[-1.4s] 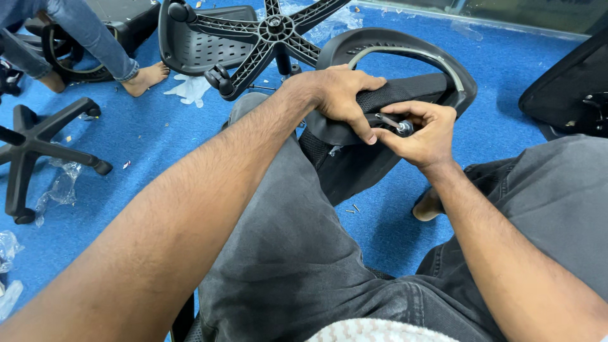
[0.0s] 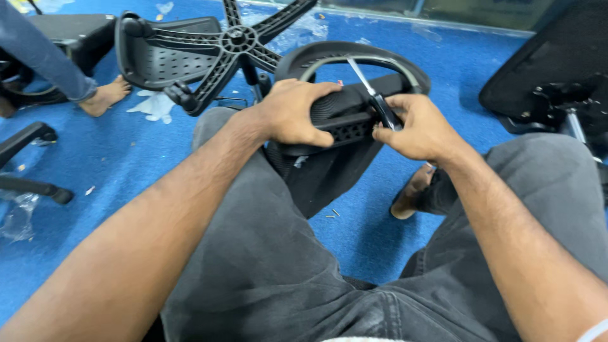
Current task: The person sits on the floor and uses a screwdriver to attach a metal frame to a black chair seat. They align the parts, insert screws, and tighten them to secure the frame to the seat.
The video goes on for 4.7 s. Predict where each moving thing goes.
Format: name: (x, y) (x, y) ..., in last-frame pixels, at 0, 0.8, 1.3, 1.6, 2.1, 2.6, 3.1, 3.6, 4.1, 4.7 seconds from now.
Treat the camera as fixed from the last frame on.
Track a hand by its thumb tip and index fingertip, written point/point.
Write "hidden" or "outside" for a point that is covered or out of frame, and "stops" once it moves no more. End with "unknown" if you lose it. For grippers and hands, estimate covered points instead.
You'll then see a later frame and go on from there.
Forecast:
black-handled screwdriver: (376, 100) (388, 169) (385, 168) (386, 164) (378, 175) (375, 177) (369, 181) (367, 161) (371, 153) (369, 160)
black chair seat with armrest frame: (342, 123) (342, 127) (338, 128) (340, 126) (339, 128) (339, 127) (334, 123) (330, 124) stops
left hand: (327, 143)/(339, 87) (312, 141)/(328, 85) (309, 140)/(320, 86) (313, 158)/(327, 84) (312, 157)/(317, 89) (319, 153)/(313, 86) (312, 152)/(300, 93) (312, 145)/(294, 94) stops
right hand: (371, 135)/(373, 114) (401, 184)/(393, 172) (396, 183)/(387, 173) (395, 183)/(393, 160) (391, 190)/(385, 183) (391, 190)/(391, 196) (372, 199)/(367, 202) (375, 178)/(378, 180) (380, 171)/(386, 159) (377, 172)/(381, 163)

